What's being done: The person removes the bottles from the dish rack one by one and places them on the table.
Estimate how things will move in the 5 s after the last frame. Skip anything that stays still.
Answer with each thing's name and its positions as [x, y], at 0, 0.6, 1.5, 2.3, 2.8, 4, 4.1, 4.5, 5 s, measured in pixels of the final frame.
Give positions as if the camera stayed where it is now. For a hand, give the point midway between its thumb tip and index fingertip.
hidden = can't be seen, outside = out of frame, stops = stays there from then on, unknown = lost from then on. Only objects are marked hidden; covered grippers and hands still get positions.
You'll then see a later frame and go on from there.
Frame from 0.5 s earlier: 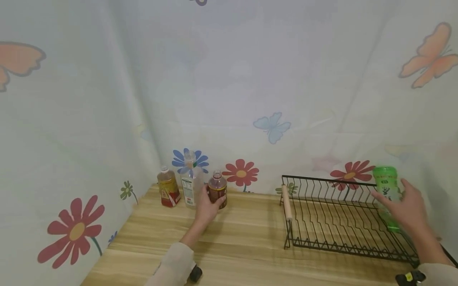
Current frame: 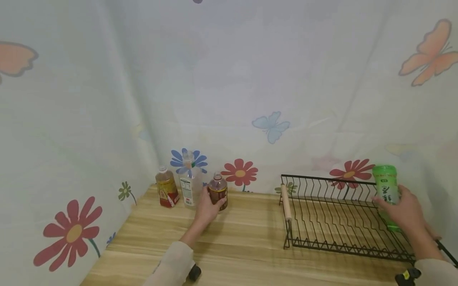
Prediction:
green plastic tea bottle: [388, 195] [385, 195] [383, 195] [383, 194] [379, 183] [314, 161] [307, 163] [286, 185] [273, 197]
left hand: [213, 190] [213, 190] [212, 191] [213, 191] [213, 192] [253, 177] [259, 176] [274, 186] [265, 196]
right hand: [379, 189] [381, 194] [373, 203] [375, 201] [374, 191] [319, 170] [314, 173] [294, 189] [281, 198]

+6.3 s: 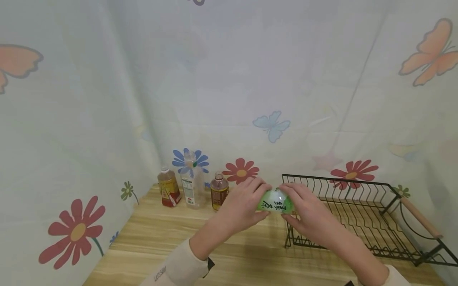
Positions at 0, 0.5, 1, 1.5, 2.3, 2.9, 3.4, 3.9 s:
green plastic tea bottle: [270, 200] [262, 194] [251, 179] [250, 184] [251, 191] stops
left hand: [265, 200] [253, 192] [243, 181] [246, 184] [245, 190] [245, 191] [245, 191] [243, 195]
right hand: [275, 201] [286, 199] [308, 207] [314, 227] [316, 238] stops

